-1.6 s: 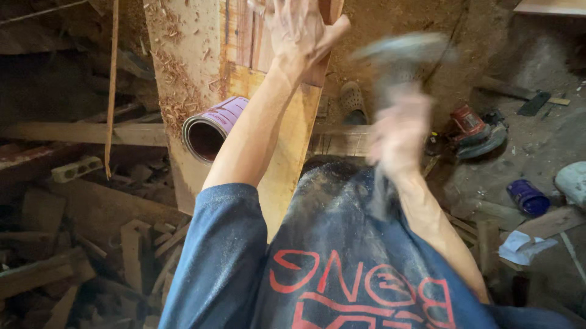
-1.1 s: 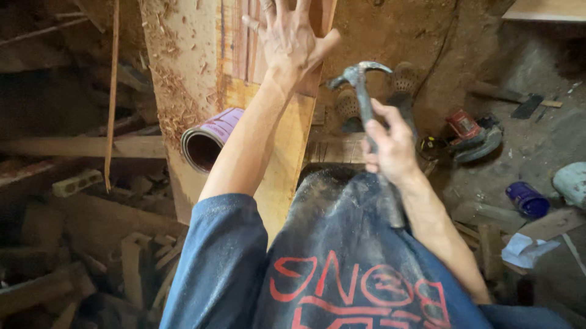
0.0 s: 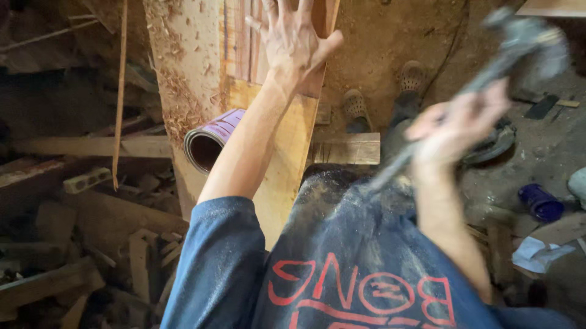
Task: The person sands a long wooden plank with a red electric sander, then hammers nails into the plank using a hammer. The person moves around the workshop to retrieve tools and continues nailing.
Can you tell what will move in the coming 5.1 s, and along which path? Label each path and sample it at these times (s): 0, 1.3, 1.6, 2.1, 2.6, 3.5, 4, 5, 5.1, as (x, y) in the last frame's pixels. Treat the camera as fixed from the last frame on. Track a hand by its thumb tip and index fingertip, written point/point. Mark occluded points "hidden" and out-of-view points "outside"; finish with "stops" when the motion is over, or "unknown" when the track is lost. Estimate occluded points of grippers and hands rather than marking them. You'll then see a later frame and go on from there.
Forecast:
claw hammer: (469, 91) (372, 100) (287, 90) (293, 95) (293, 95) (383, 92) (375, 133) (407, 120) (447, 106)
left hand: (336, 40)/outside (291, 93)/(286, 83) (249, 183)/(246, 180) (246, 180)/(239, 179) (251, 184)/(244, 183) (300, 75)/(296, 66) (331, 36)/(298, 4) (337, 35)/(306, 1) (337, 38)/(306, 6)
right hand: (449, 96)/(461, 79) (358, 111)/(370, 72) (299, 103)/(287, 81) (332, 161)/(343, 131) (329, 160)/(355, 135) (386, 128)/(382, 102) (376, 141)/(380, 115) (406, 120)/(409, 97) (427, 110)/(432, 88)

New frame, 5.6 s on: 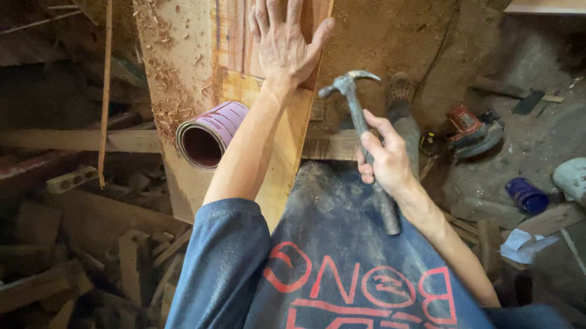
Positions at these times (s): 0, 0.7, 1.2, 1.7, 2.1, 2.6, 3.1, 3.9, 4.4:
claw hammer: (367, 142) (298, 43) (311, 61) (311, 61) (311, 61) hidden hidden hidden hidden
left hand: (330, 22)/outside (257, 90)/(260, 91) (470, 101)/(457, 107) (513, 81)/(497, 82) (531, 13)/(521, 20) outside outside unknown
right hand: (375, 128)/(376, 107) (314, 83)/(315, 64) (493, 147)/(472, 153) (543, 217)/(531, 224) outside outside outside unknown

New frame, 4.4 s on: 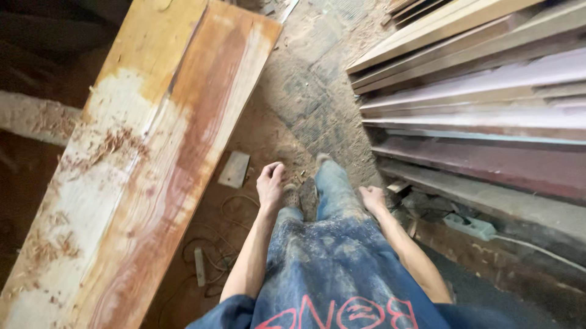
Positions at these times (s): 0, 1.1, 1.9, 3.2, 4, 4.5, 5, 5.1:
left hand: (281, 168)/(282, 166) (346, 237)/(355, 231) (363, 288)/(365, 285) outside outside outside outside outside
right hand: (357, 183)/(361, 192) (297, 150)/(303, 143) (264, 244)/(263, 234) outside outside outside outside outside

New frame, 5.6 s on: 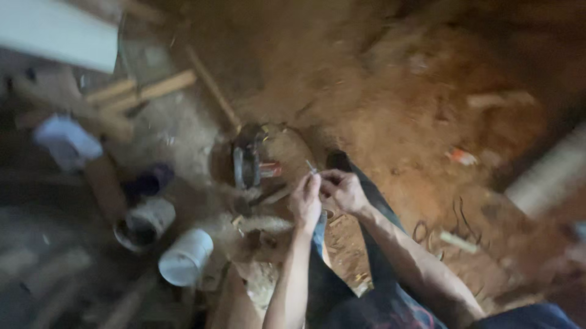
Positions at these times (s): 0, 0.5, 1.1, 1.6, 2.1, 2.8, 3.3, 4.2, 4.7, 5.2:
claw hammer: hidden outside outside outside outside (580, 326) (572, 309) (585, 308) (564, 306) outside
long metal nail: (312, 169) (433, 181) outside outside outside outside (566, 230) (562, 226) (560, 226) (556, 228)
left hand: (315, 178)/(315, 173) (437, 201)/(431, 189) outside outside outside outside (581, 221)/(567, 219) (575, 215)/(564, 217) (573, 217)/(562, 218) (572, 216)/(559, 219)
right hand: (320, 181)/(319, 175) outside outside outside outside (577, 309)/(559, 300) (571, 304)/(547, 293) (575, 305)/(554, 295) (560, 298)/(542, 292) (575, 323)/(559, 314)

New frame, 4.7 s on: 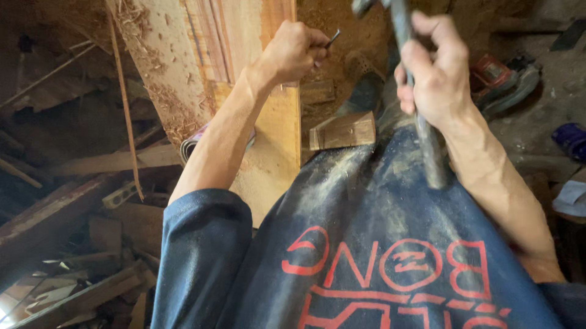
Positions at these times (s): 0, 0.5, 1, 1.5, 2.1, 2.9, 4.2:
claw hammer: (414, 78) (411, 78) (435, 63) (413, 75) (399, 86) (412, 80) (461, 80)
right hand: (404, 50)/(407, 27) (418, 35)/(417, 20) (429, 26)/(431, 9) (406, 46)/(410, 21) (395, 64)/(395, 42) (411, 58)/(416, 38) (458, 43)/(455, 17)

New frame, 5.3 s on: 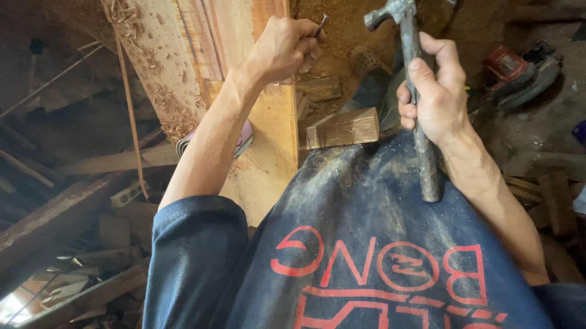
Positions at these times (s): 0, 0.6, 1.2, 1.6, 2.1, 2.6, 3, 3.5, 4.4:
claw hammer: (418, 90) (361, 70) (347, 58) (320, 50) (312, 51) (344, 80) (358, 127) (264, 179) (227, 183)
long metal nail: (320, 26) (252, 51) (253, 41) (248, 32) (259, 52) (287, 116) (259, 169) (215, 159) (223, 161)
left hand: (311, 40)/(319, 40) (253, 65)/(235, 60) (259, 67)/(255, 61) (257, 57)/(250, 57) (262, 64)/(257, 68) (292, 140)/(285, 136) (270, 182)/(267, 180) (231, 172)/(228, 170) (231, 171)/(229, 167)
right hand: (413, 62)/(414, 42) (339, 72)/(345, 28) (322, 65)/(318, 18) (298, 58)/(287, 14) (296, 61)/(283, 20) (332, 91)/(318, 55) (351, 136)/(327, 112) (263, 184)/(245, 170) (223, 184)/(209, 179)

